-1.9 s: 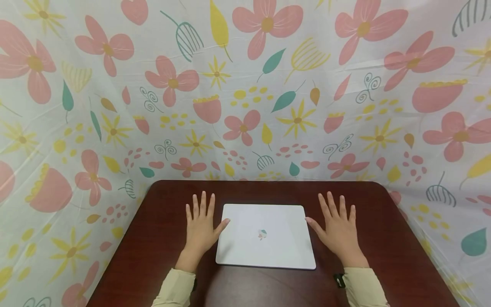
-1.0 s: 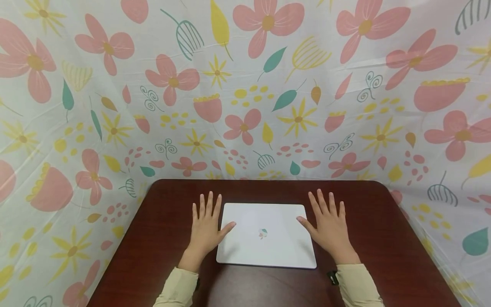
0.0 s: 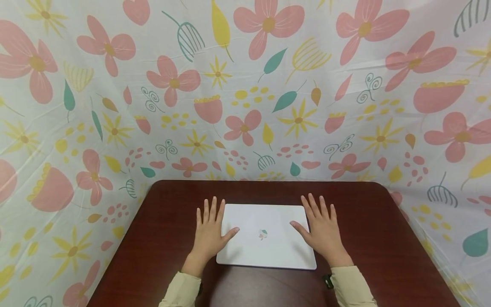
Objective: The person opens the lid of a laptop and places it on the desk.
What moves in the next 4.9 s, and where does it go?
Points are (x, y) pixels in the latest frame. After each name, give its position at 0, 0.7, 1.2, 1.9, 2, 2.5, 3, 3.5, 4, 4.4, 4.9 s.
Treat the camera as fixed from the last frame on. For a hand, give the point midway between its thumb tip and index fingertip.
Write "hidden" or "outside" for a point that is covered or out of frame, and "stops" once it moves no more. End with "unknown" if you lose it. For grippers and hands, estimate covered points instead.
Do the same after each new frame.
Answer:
right hand: (305, 211) (301, 216) (299, 219) (299, 222) (299, 223) (299, 226) (299, 230) (299, 236) (298, 242) (298, 248) (299, 254)

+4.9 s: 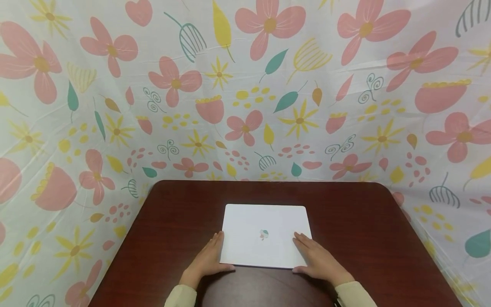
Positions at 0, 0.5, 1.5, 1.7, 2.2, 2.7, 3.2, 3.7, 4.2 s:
right hand: (301, 254) (313, 257) (320, 261) (320, 261) (317, 255) (322, 247) (324, 244) (326, 238) (327, 227)

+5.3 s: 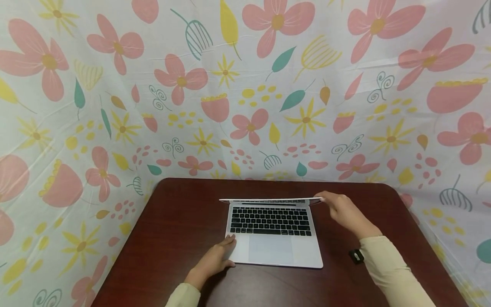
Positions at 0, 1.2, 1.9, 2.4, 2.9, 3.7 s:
silver laptop: (272, 226) (271, 216) (272, 215) stops
right hand: (327, 199) (324, 172) (321, 185) (319, 192) (318, 193) (317, 189)

